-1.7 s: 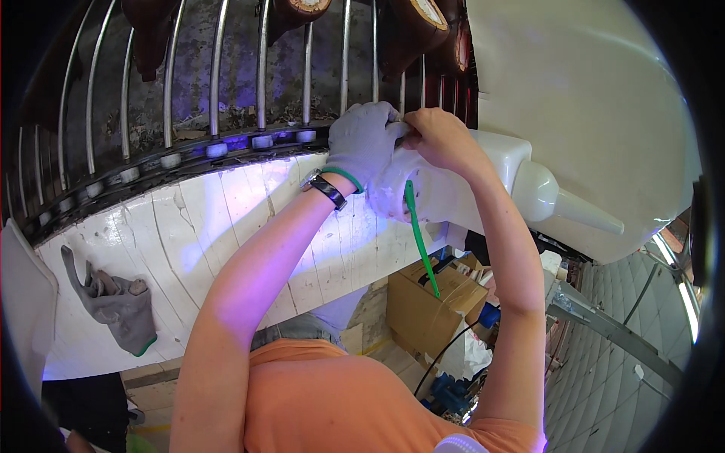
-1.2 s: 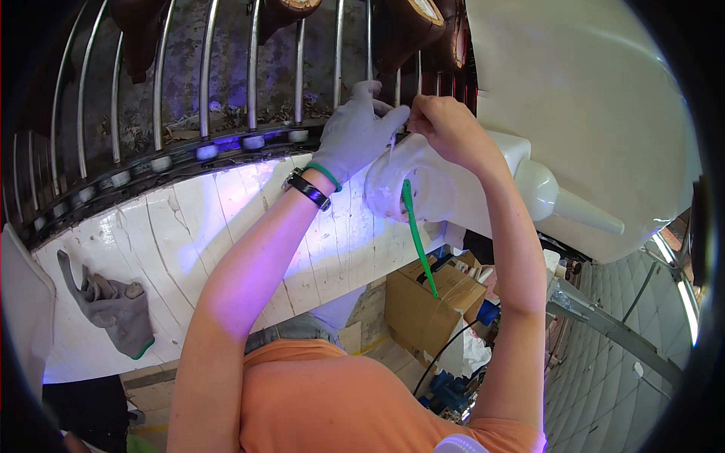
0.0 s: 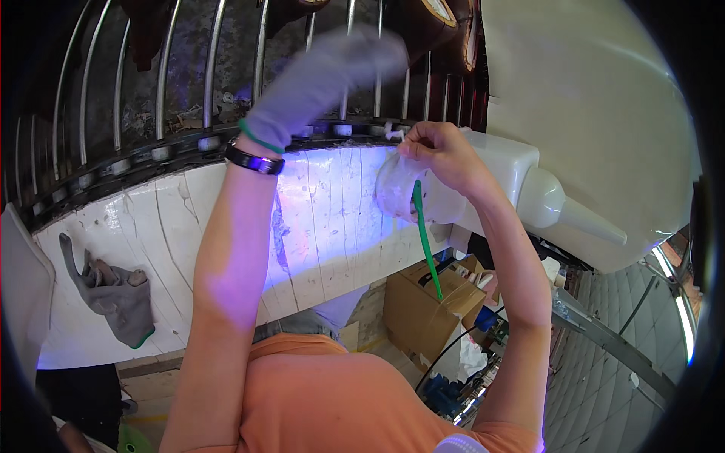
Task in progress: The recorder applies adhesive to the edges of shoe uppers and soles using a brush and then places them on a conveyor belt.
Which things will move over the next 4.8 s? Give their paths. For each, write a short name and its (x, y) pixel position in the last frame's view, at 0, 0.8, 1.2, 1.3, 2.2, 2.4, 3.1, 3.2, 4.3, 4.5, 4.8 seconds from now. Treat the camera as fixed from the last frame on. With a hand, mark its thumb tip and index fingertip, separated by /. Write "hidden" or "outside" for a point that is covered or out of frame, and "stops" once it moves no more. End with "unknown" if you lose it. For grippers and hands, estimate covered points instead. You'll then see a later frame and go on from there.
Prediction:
stringy white scrap of dried glue: (393, 133) (397, 102) (353, 139) (357, 141) (394, 160) (406, 161) (388, 150) (384, 146) (400, 165) (391, 163) (395, 161)
left hand: (375, 77)/(388, 57) (404, 132)/(401, 134) (348, 138)/(330, 122) (334, 139)/(315, 126) (379, 181)/(400, 133) (392, 185)/(414, 131) (391, 161)/(391, 137) (396, 159)/(394, 135) (402, 174)/(409, 146) (402, 173)/(402, 144) (401, 178)/(403, 145)
right hand: (402, 150)/(410, 155) (411, 168)/(413, 160) (423, 166)/(421, 161) (430, 160)/(430, 154) (424, 191)/(426, 188) (428, 189)/(432, 187) (419, 182)/(419, 175) (418, 181)/(419, 175) (421, 183)/(423, 171) (418, 185)/(418, 176) (419, 183)/(422, 177)

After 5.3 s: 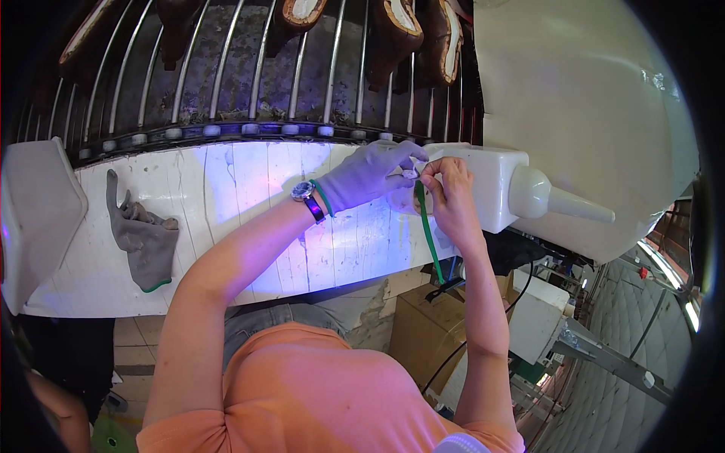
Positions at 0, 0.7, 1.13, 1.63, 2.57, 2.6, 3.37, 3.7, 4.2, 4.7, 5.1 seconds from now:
stringy white scrap of dried glue: (412, 169) (395, 132) (419, 109) (437, 124) (418, 126) (416, 125) (419, 133) (459, 109) (408, 136) (396, 146) (413, 148)
left hand: (411, 181)/(420, 158) (408, 155)/(407, 133) (364, 79)/(409, 94) (380, 87)/(420, 121) (386, 99)/(413, 120) (385, 100)/(412, 119) (381, 103)/(412, 120) (372, 92)/(409, 109) (391, 109)/(411, 120) (391, 112)/(401, 109) (352, 93)/(380, 91)
right hand: (426, 179)/(429, 177) (416, 191)/(419, 180) (417, 182)/(424, 172) (456, 124)/(451, 121) (427, 121)/(428, 119) (428, 120)/(429, 118) (431, 126)/(434, 124) (472, 98)/(475, 97) (410, 114)/(405, 108) (403, 109)/(397, 112) (440, 110)/(434, 114)

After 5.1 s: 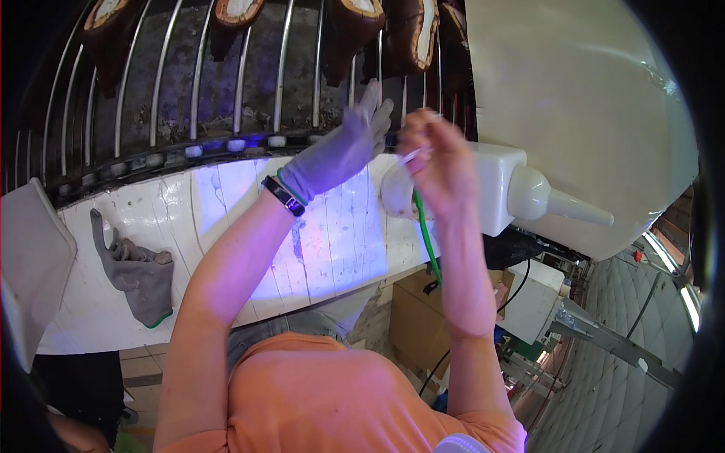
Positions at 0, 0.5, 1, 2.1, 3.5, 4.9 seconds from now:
left hand: (344, 101)/(371, 91) (335, 70)/(373, 83) (361, 86)/(386, 92) (363, 85)/(385, 93) (371, 85)/(391, 92) (326, 121)/(341, 110)
right hand: (439, 115)/(432, 119) (437, 164)/(431, 165) (423, 192)/(423, 184) (410, 192)/(417, 189) (408, 194)/(413, 197) (385, 181)/(387, 173)

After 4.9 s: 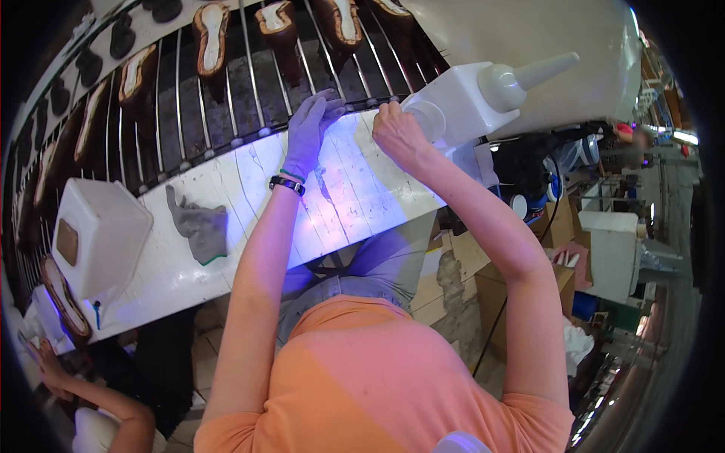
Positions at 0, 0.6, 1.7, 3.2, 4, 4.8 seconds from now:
left hand: (320, 100)/(332, 93) (316, 99)/(326, 91) (389, 165)/(398, 157) (389, 164)/(398, 160) (404, 148)/(383, 122) (396, 152)/(381, 130)
right hand: (388, 132)/(388, 127) (389, 172)/(384, 168) (400, 157)/(398, 161) (398, 151)/(394, 153) (389, 157)/(392, 162) (388, 147)/(391, 153)

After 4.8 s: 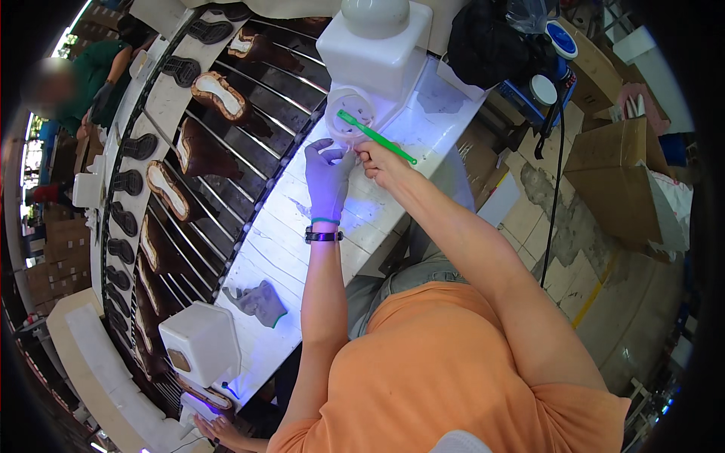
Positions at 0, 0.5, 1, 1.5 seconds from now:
left hand: (352, 152)/(328, 143) (353, 148)/(316, 139) (350, 150)/(320, 128) (352, 158)/(327, 143)
right hand: (352, 146)/(357, 150) (355, 166)/(355, 175) (357, 147)/(350, 150) (348, 144)/(344, 150)

